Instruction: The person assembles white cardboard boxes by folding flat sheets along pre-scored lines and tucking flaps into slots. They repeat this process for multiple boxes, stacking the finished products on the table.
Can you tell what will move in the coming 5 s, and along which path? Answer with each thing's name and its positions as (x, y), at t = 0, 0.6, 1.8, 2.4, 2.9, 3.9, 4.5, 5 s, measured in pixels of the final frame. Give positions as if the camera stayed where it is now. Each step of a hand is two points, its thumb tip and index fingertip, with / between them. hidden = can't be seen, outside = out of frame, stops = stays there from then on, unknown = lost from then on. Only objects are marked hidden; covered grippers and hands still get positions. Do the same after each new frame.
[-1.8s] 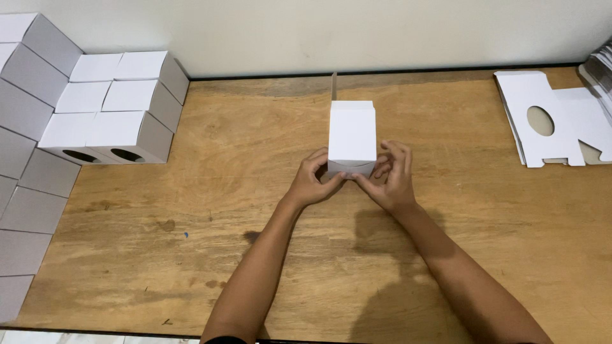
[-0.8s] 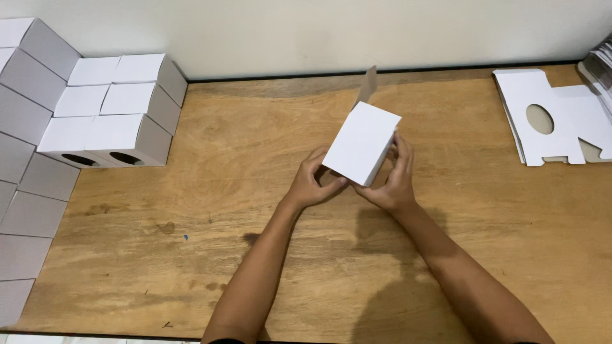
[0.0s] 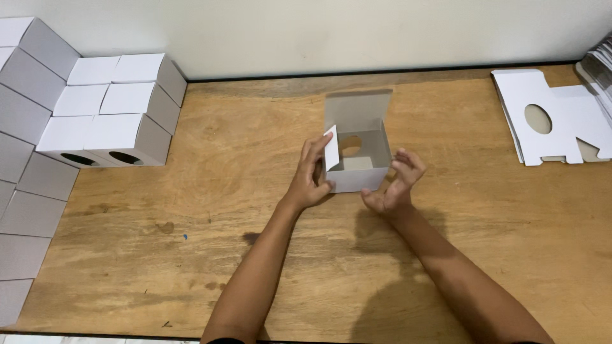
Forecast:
white cardboard box with oval window: (357, 161) (358, 171) (358, 181) (362, 184) (358, 179) stops
left hand: (336, 184)/(332, 136) (346, 196)/(334, 167) (346, 211)/(343, 177) (343, 218)/(342, 181) (344, 205)/(311, 167) (336, 206)/(316, 165) (334, 216)/(327, 157) (331, 217)/(335, 151)
right hand: (357, 191)/(394, 164) (372, 190)/(384, 183) (373, 205)/(376, 180) (375, 204)/(399, 176) (373, 202)/(403, 175) (373, 199)/(407, 176) (382, 207)/(398, 164) (382, 208)/(374, 166)

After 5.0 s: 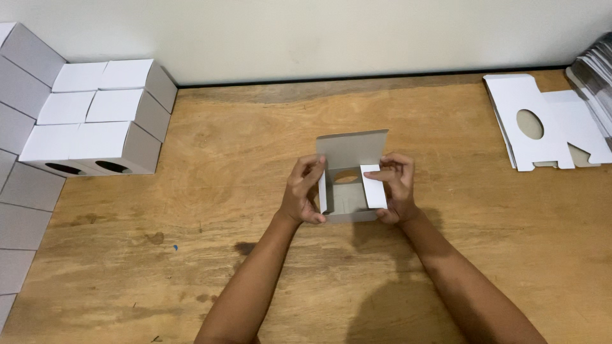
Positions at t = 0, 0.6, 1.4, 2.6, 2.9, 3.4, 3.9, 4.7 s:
white cardboard box with oval window: (350, 188) (352, 191) (354, 186) (355, 185) (354, 186) (354, 184) (352, 179) (351, 173)
left hand: (325, 228)/(328, 159) (326, 223)/(338, 178) (323, 216)/(328, 176) (331, 206)/(336, 190) (332, 206)/(335, 192) (338, 208)/(346, 191) (342, 194)/(344, 177) (332, 181)/(332, 167)
right hand: (376, 218)/(369, 174) (378, 219)/(366, 179) (377, 206)/(383, 175) (382, 203)/(368, 180) (385, 203)/(365, 182) (387, 202)/(366, 182) (361, 197)/(369, 173) (369, 182)/(372, 168)

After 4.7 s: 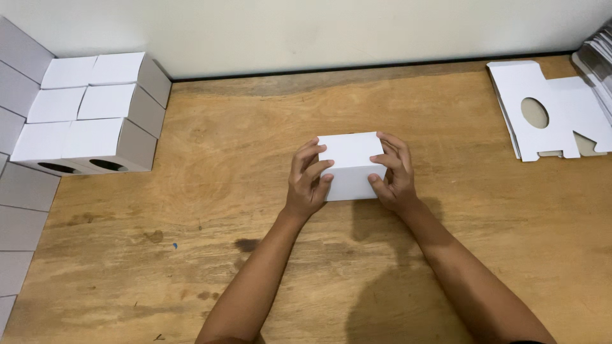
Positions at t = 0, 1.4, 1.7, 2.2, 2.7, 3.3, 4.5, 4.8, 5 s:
white cardboard box with oval window: (352, 166) (352, 166) (348, 163) (338, 156) (350, 143) (334, 147) (347, 156) stops
left hand: (332, 175)/(332, 160) (330, 175)/(333, 162) (322, 168)/(329, 154) (302, 159)/(309, 147) (336, 173)/(326, 148) (295, 154)/(293, 137) (316, 158)/(311, 129) (323, 157)/(313, 128) (324, 158)/(313, 128)
right hand: (370, 175)/(373, 160) (369, 174)/(372, 159) (365, 184)/(382, 137) (352, 194)/(374, 139) (349, 185)/(379, 148) (358, 174)/(387, 128) (357, 178)/(372, 127) (359, 170)/(377, 122) (362, 173)/(383, 124)

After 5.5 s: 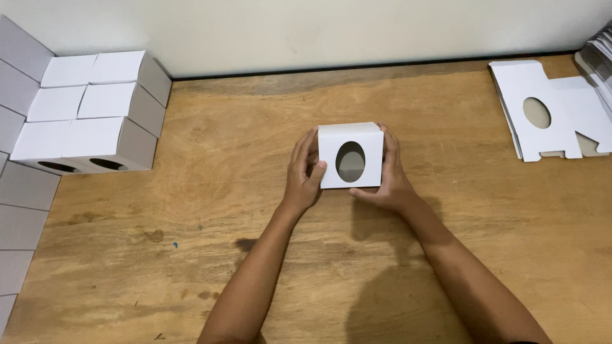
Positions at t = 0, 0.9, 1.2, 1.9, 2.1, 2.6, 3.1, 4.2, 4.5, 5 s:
white cardboard box with oval window: (350, 156) (351, 153) (351, 154) (354, 153) (354, 152) (354, 154) (348, 158) (90, 238) (38, 222) outside
left hand: (325, 161)/(316, 126) (354, 189)/(316, 125) (354, 187)/(317, 127) (354, 188)/(319, 129) (356, 189)/(319, 127) (356, 187)/(321, 129) (333, 177)/(312, 130) (92, 227)/(108, 197) (28, 214)/(57, 206) (28, 211)/(27, 213)
right hand: (349, 194)/(381, 125) (349, 189)/(384, 124) (349, 191)/(384, 126) (358, 178)/(385, 124) (359, 178)/(385, 123) (366, 171)/(388, 121) (362, 181)/(380, 128) (152, 241)/(155, 175) (84, 236)/(96, 175) (60, 218)/(62, 164)

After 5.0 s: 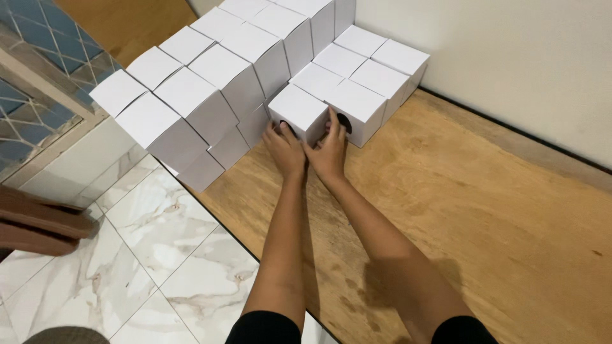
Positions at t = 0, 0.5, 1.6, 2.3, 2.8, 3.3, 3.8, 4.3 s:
left hand: (281, 123)/(272, 122) (298, 119)/(271, 117) (427, 189)/(412, 166) outside outside outside outside outside
right hand: (302, 143)/(333, 106) (308, 141)/(321, 113) (476, 234)/(468, 214) outside outside outside outside outside

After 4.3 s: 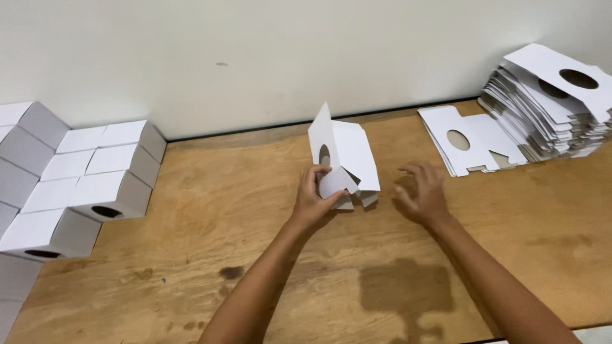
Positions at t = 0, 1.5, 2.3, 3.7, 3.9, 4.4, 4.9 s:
flat white box blank with oval cutout: (341, 158) (320, 169) (315, 178) (315, 181) (312, 180) (316, 175) (326, 177)
left hand: (346, 196)/(327, 171) (300, 182)/(298, 164) (314, 191)/(287, 171) (276, 210)/(281, 190) (290, 182)/(286, 175) (286, 176)/(282, 170) (267, 195)/(292, 173)
right hand: (397, 189)/(400, 169) (342, 174)/(357, 149) (329, 190)/(334, 172) (316, 218)/(302, 185) (323, 216)/(300, 185) (333, 177)/(358, 146) (347, 171)/(355, 151)

